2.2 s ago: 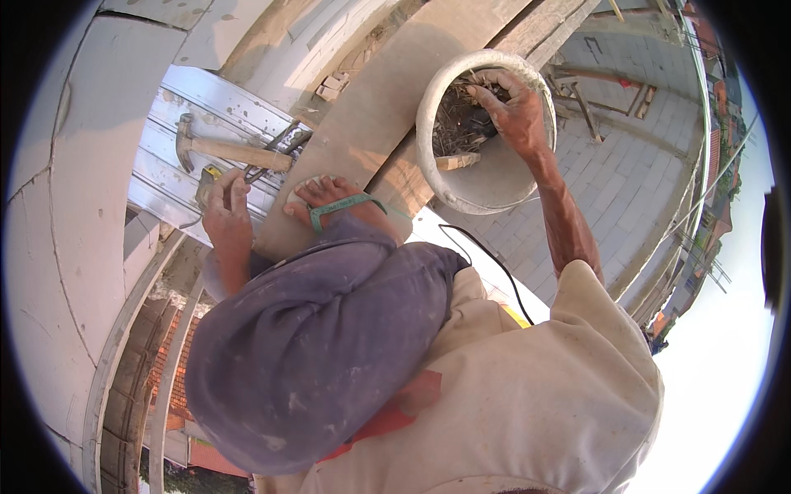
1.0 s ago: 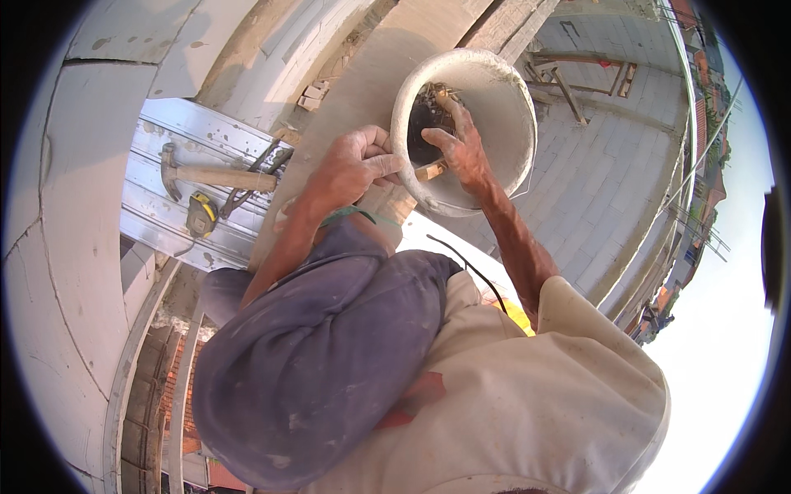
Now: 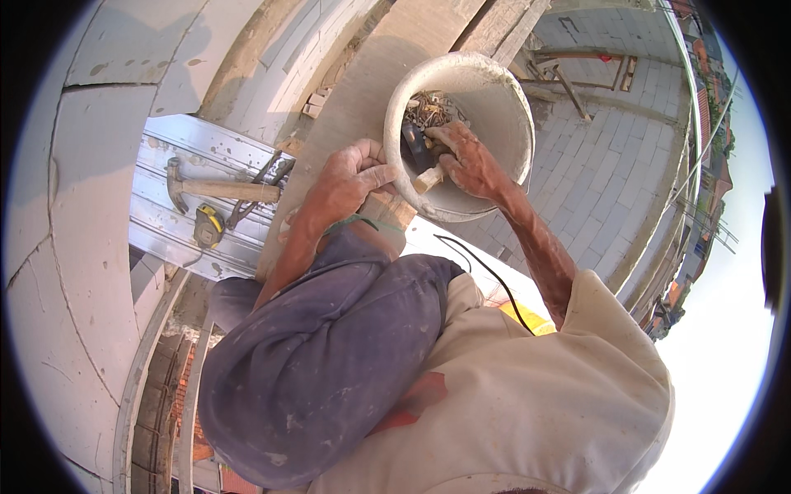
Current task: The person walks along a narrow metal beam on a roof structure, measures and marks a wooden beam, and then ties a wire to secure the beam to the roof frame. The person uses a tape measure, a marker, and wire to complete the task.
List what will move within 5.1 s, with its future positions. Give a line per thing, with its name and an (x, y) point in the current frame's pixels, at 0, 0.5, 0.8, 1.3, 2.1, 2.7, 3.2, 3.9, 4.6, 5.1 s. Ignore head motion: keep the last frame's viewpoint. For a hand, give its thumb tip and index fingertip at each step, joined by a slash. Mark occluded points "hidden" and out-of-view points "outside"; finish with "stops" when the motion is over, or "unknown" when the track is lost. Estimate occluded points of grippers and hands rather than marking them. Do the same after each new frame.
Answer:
cement-stained white bucket: (459, 136) (459, 139) (455, 137) (448, 137) (425, 132) stops
thin white string line: hidden hidden hidden hidden hidden hidden (213, 158) (279, 121) (294, 118) (217, 198)
left hand: (396, 166)/(393, 164) (397, 168)/(395, 164) (386, 174)/(385, 172) (390, 178)/(388, 176) (310, 216)/(313, 204) (264, 255)/(255, 249) (258, 252)/(249, 248) (254, 247)/(244, 242) (259, 241)/(250, 235) (232, 206)/(225, 187)
right hand: (447, 157)/(435, 129) (443, 140)/(447, 114) (430, 186)/(426, 167) (441, 190)/(434, 181) (367, 88)/(354, 56) (240, 190)/(240, 162) (210, 166)/(205, 152) (284, 119)/(278, 118) (300, 119)/(300, 116) (202, 194)/(215, 178)

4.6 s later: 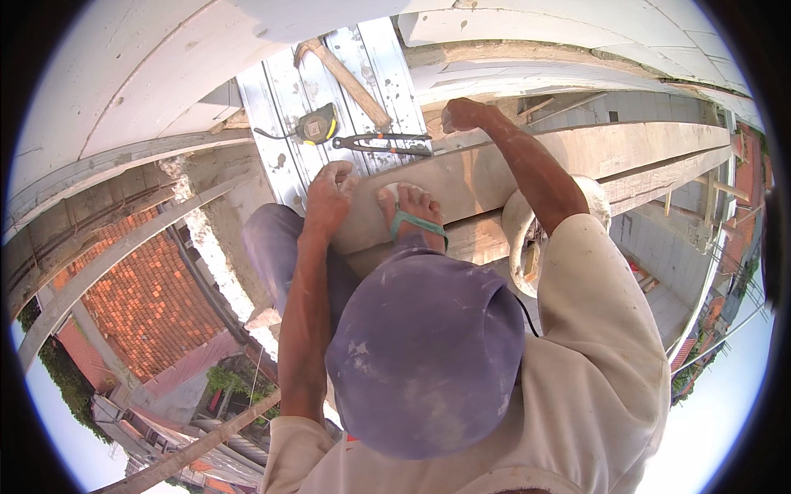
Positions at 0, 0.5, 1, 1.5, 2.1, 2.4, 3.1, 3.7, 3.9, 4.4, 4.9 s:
thin white string line: (444, 126) (411, 116) (207, 188) (188, 307) (215, 289) (205, 286) (141, 252) hidden hidden outside (264, 481)
left hand: (354, 178)/(347, 167) (410, 134)/(406, 116) (161, 223)/(180, 222) (133, 279)/(147, 266) (149, 262)/(163, 250) (150, 258)/(163, 247) (135, 282)/(146, 271) unknown
right hand: (448, 131)/(448, 128) (432, 103)/(434, 105) (272, 152)/(275, 154) (276, 187)/(271, 181) (314, 171)/(286, 143) (333, 135)/(302, 118) (186, 230)/(157, 189) unknown

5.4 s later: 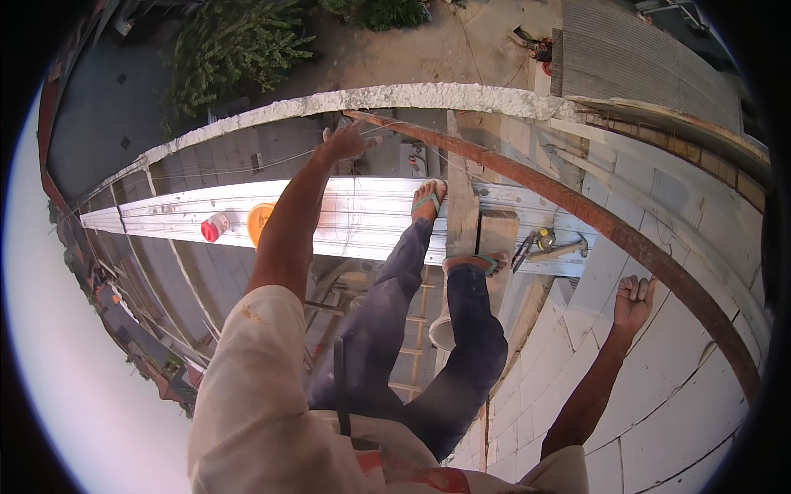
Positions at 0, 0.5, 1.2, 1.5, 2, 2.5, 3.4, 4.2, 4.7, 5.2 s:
thin white string line: (297, 156) (304, 129) (307, 120) (379, 77) outside hidden (25, 212) hidden hidden hidden
left hand: (378, 140)/(367, 125) (390, 106)/(384, 102) (453, 94)/(451, 90) (483, 63)/(489, 62) unknown
right hand: (654, 281)/(652, 272) (622, 264)/(617, 267) (522, 252)/(525, 250) (519, 229)/(529, 213) (580, 353)/(598, 320) unknown

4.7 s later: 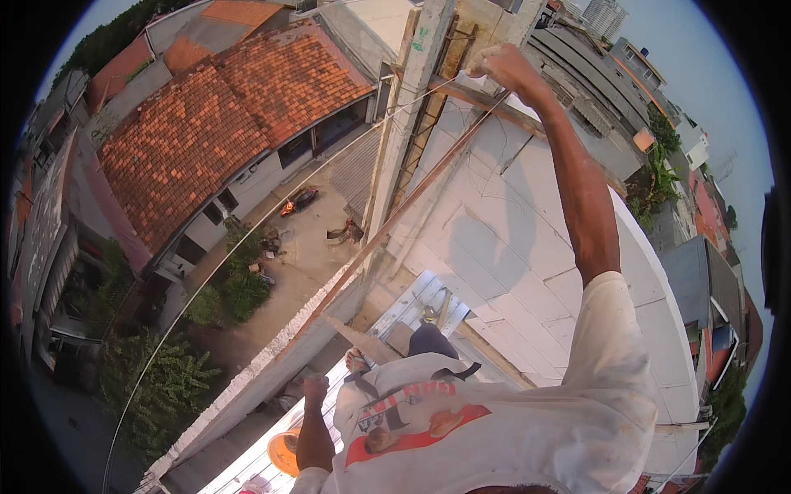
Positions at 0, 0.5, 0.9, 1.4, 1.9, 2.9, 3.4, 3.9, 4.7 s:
thin white string line: (328, 162) (371, 196) (370, 241) (393, 223) (420, 199) (495, 294) (291, 334) (299, 301) (392, 225)
left hand: (326, 380)/(327, 382) (348, 370)/(347, 369) (378, 271)/(373, 256) (371, 283)/(377, 291) (363, 296)/(368, 302) (349, 268)/(354, 277) (350, 235)/(353, 241) (362, 220)/(364, 228) (356, 184)/(358, 190)
right hand: (476, 72)/(474, 70) (465, 92)/(468, 89) (387, 252)/(387, 246) (431, 182)/(431, 160) (488, 75)/(492, 78) (502, 326)/(503, 321) (495, 370)/(505, 364) (440, 392)/(439, 387) (478, 321)/(475, 312)

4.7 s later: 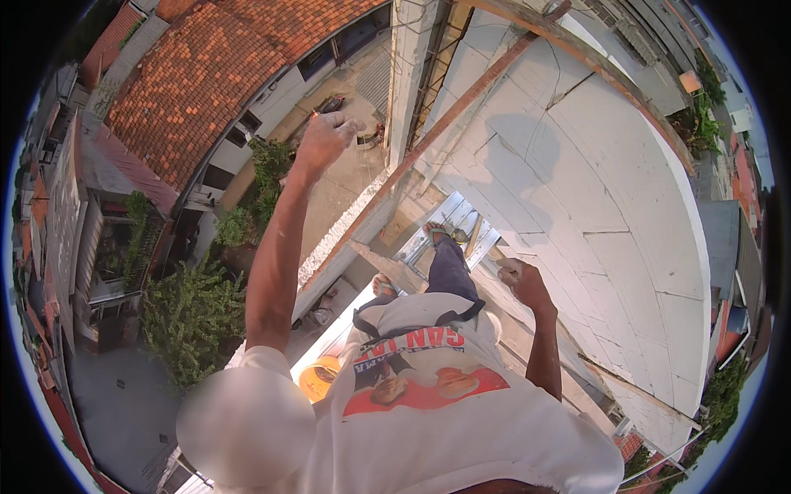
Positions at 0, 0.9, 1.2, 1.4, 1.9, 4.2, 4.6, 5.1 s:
thin white string line: (408, 167) (317, 208) (342, 199) (352, 180) (360, 161) (324, 141) (334, 128) (361, 112)
left hand: (358, 122)/(362, 128) (480, 23)/(486, 29) (474, 22)/(477, 17) (474, 13)/(478, 7) outside/(490, 1) (416, 175)/(414, 164) (473, 93)/(471, 68) (489, 8)/outside
right hand: (505, 277)/(503, 264) outside outside outside outside outside outside outside

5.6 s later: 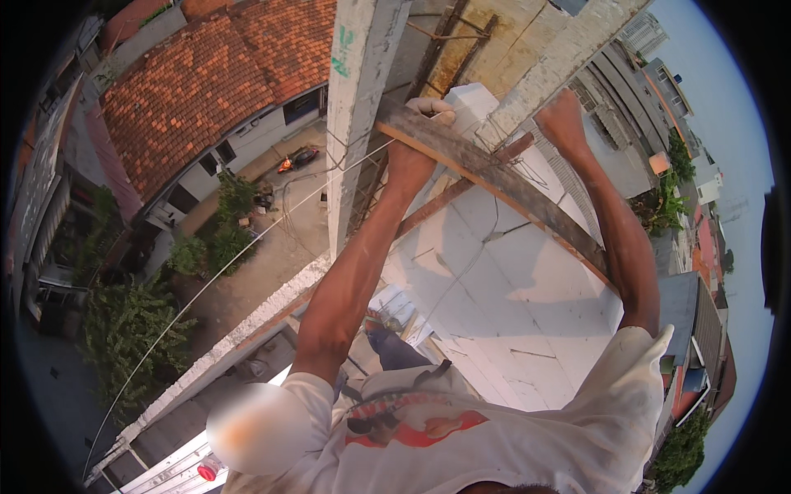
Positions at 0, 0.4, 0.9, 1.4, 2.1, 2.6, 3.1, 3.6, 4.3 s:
thin white string line: (303, 200) (336, 225) (341, 224) (353, 220) (312, 202) stops
left hand: (453, 118)/(446, 109) (468, 133)/(455, 109) (454, 145)/(448, 116) (469, 136)/(459, 109) (461, 108)/(456, 108) (465, 108)/(458, 106) (469, 114)/(460, 114) stops
right hand: (535, 105)/(535, 98) (539, 112)/(542, 107) (543, 113)/(546, 103) (544, 112)/(546, 98) (503, 105)/(493, 80) (471, 113)/(453, 78) (469, 123)/(446, 92) (470, 116)/(459, 100) (473, 98)/(475, 98)

